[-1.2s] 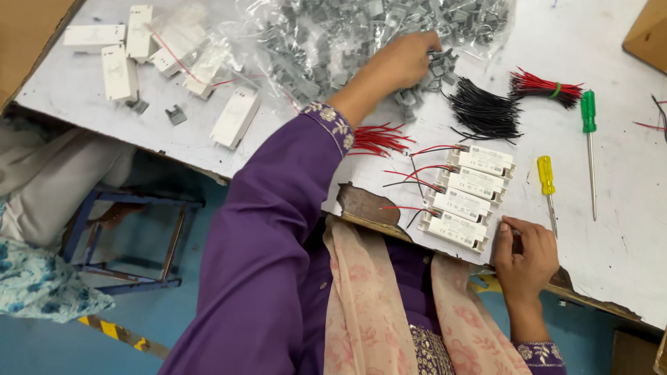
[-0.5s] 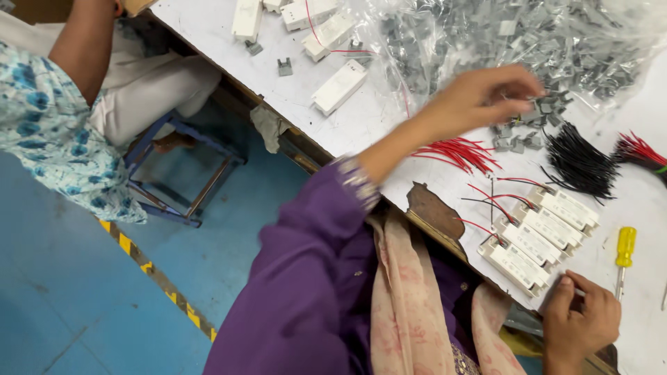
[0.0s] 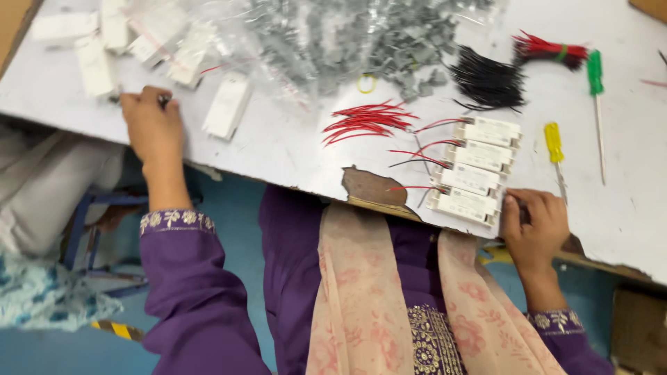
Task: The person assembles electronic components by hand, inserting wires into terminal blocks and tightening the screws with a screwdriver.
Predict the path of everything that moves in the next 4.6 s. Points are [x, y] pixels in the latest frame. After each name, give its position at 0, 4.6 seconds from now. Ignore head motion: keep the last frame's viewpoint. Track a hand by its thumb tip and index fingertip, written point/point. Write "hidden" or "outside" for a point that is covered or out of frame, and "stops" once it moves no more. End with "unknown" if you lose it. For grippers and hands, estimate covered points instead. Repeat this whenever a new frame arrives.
left hand: [176, 103]/[162, 93] [425, 29]/[417, 16]

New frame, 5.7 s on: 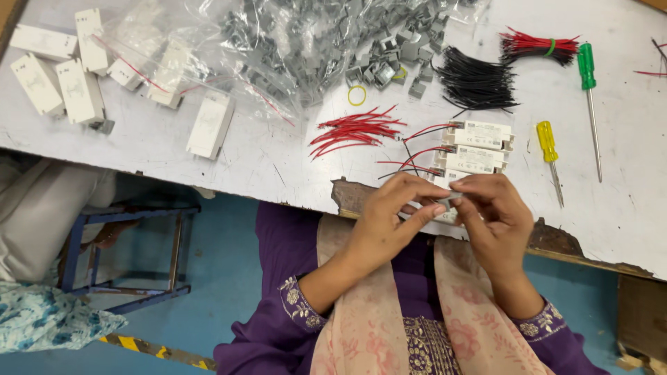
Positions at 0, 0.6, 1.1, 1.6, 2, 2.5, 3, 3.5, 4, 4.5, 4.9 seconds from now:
white LED driver with red and black leads: [450, 214] [450, 214] [467, 207] [469, 204] [467, 209] [480, 208] [464, 215] [468, 212] [500, 206] [568, 215] [643, 207]
small grey plastic cap: [449, 200] [493, 193] [470, 199] [474, 198] [463, 200] [463, 201] hidden hidden hidden hidden [653, 192]
left hand: [440, 208]/[446, 191] [443, 203]/[442, 184] [440, 199]/[441, 195] [439, 197]/[442, 191] [442, 213]/[443, 199] [441, 208]/[437, 199] [440, 209]/[426, 197] [439, 208]/[422, 197] [433, 206]/[420, 199] [429, 198]/[423, 192] [427, 101]/[423, 82]
right hand: [459, 197]/[460, 184] [490, 205]/[494, 187] [465, 210]/[472, 193] [469, 206]/[475, 189] [463, 210]/[465, 190] [467, 210]/[471, 195] [501, 143]/[498, 187] [497, 143]/[496, 179] [447, 178]/[443, 208] [563, 226]/[585, 206] [639, 224]/outside

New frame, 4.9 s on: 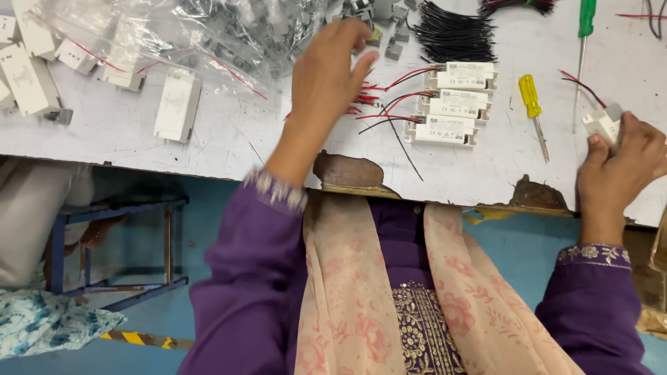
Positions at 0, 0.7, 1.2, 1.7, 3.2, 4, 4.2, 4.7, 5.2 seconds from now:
white LED driver with red and black leads: [607, 129] [627, 128] stops
white LED driver with red and black leads: [443, 130] [443, 130] [443, 130] [443, 130] [431, 150] [422, 149] [422, 149] [448, 154] [447, 152]
small grey plastic cap: [614, 111] [637, 98] stops
small grey plastic cap: hidden [387, 91] [410, 149] [475, 157] [433, 145] [434, 149] [432, 149] [433, 154] [436, 147]
small grey plastic cap: hidden hidden [400, 151] hidden hidden hidden hidden hidden [386, 150]
yellow rubber band: [373, 34] [393, 72] [408, 121] [387, 138] [395, 133] stops
left hand: [371, 60]/[362, 40] [386, 95]/[384, 74] [398, 121]/[413, 125] [385, 146]/[376, 133] [407, 148]/[403, 142] [408, 149]/[403, 144] [408, 149]/[403, 144] [409, 153]/[400, 146] [408, 146]/[398, 140]
right hand: [606, 147]/[632, 126] [445, 137]/[457, 115] [419, 155]/[420, 144] [486, 155]/[484, 149] [435, 153]/[432, 131] [433, 154]/[429, 133] [431, 156]/[425, 135] [445, 129]/[451, 122] [522, 82]/[500, 133]

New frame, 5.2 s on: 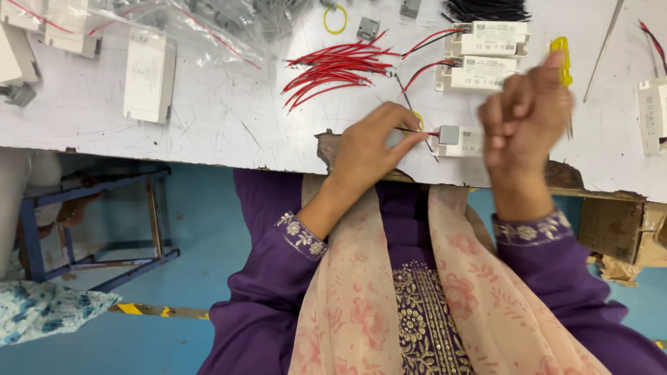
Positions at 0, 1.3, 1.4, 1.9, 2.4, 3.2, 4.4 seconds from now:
white LED driver with red and black leads: [464, 143] [505, 129] [505, 129] [459, 146] [471, 139] [628, 117] [636, 133]
white LED driver with red and black leads: [477, 74] [477, 74] [477, 74] [477, 74] [477, 74] [477, 74] [457, 74]
small grey plastic cap: [449, 134] [488, 108] [488, 108] [471, 138] [477, 150] hidden [634, 106]
small grey plastic cap: [395, 138] [377, 142] [375, 146] hidden hidden [396, 128] [487, 123]
left hand: [420, 134]/[408, 126] [402, 130]/[398, 125] [401, 134]/[397, 128] [461, 157]/[450, 126] [454, 154]/[452, 119] [384, 106]/[409, 100] [409, 66]/[419, 65]
right hand: [558, 65]/[522, 121] [627, 47]/[590, 97] [532, 97]/[541, 100] [459, 165]/[477, 124] [473, 149]/[466, 124] [631, 93]/[663, 75] [482, 142]/[496, 111]

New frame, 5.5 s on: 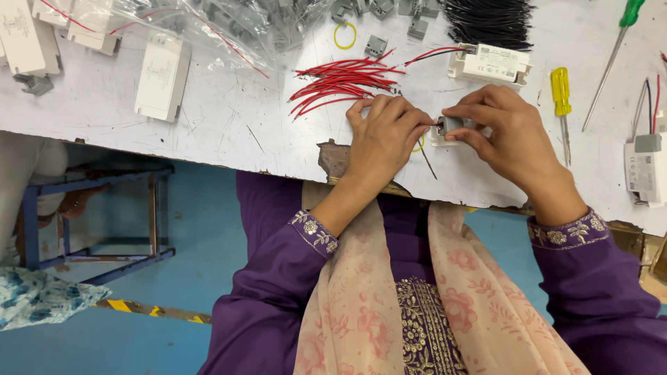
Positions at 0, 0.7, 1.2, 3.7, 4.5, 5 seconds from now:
white LED driver with red and black leads: [454, 131] [462, 131] [471, 134] outside outside outside
small grey plastic cap: hidden hidden hidden [421, 43] [437, 77] [514, 75]
left hand: [427, 128]/[426, 121] [432, 130]/[431, 124] [439, 121]/[442, 111] [429, 52]/[427, 36] [433, 115]/[429, 71] [451, 57]/[452, 24]
right hand: [448, 137]/[448, 111] [448, 139]/[453, 115] [457, 123]/[450, 106] [639, 108]/outside [436, 86]/[446, 63] [514, 85]/[522, 62]

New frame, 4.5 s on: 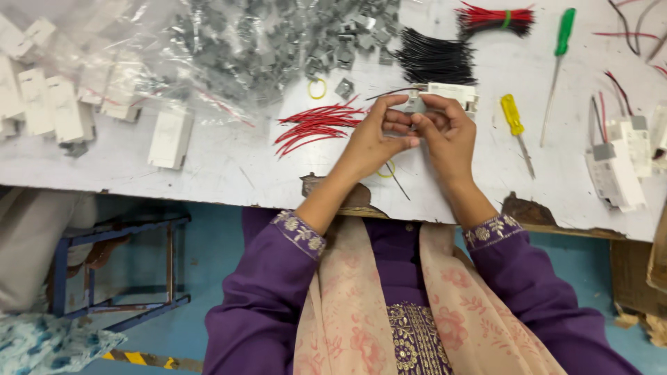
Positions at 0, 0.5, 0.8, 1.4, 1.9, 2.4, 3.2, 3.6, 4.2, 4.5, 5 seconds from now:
white LED driver with red and black leads: [450, 97] [456, 95] [443, 102] [427, 152] [430, 155] [438, 161] [441, 145] [444, 144] [445, 129] [445, 133] [464, 129]
small grey plastic cap: [415, 104] [482, 97] [457, 83] [431, 138] [434, 145] [442, 147] [440, 155] [442, 156] [444, 137] [447, 140] [451, 136]
left hand: [415, 137]/[408, 100] [425, 87]/[422, 61] [428, 99]/[424, 98] [413, 140]/[412, 139] [415, 143]/[413, 142] [421, 143]/[426, 137] [441, 162]/[432, 133] [440, 158]/[434, 133] [446, 141]/[433, 118] [444, 145]/[434, 123] [445, 140]/[440, 122]
right hand: [414, 112]/[421, 92] [482, 105]/[488, 87] [456, 95]/[464, 78] [428, 148]/[429, 127] [426, 152]/[434, 134] [439, 152]/[431, 138] [444, 152]/[444, 137] [439, 154]/[447, 140] [466, 129]/[449, 117] [459, 136]/[447, 123] [431, 163]/[461, 115]

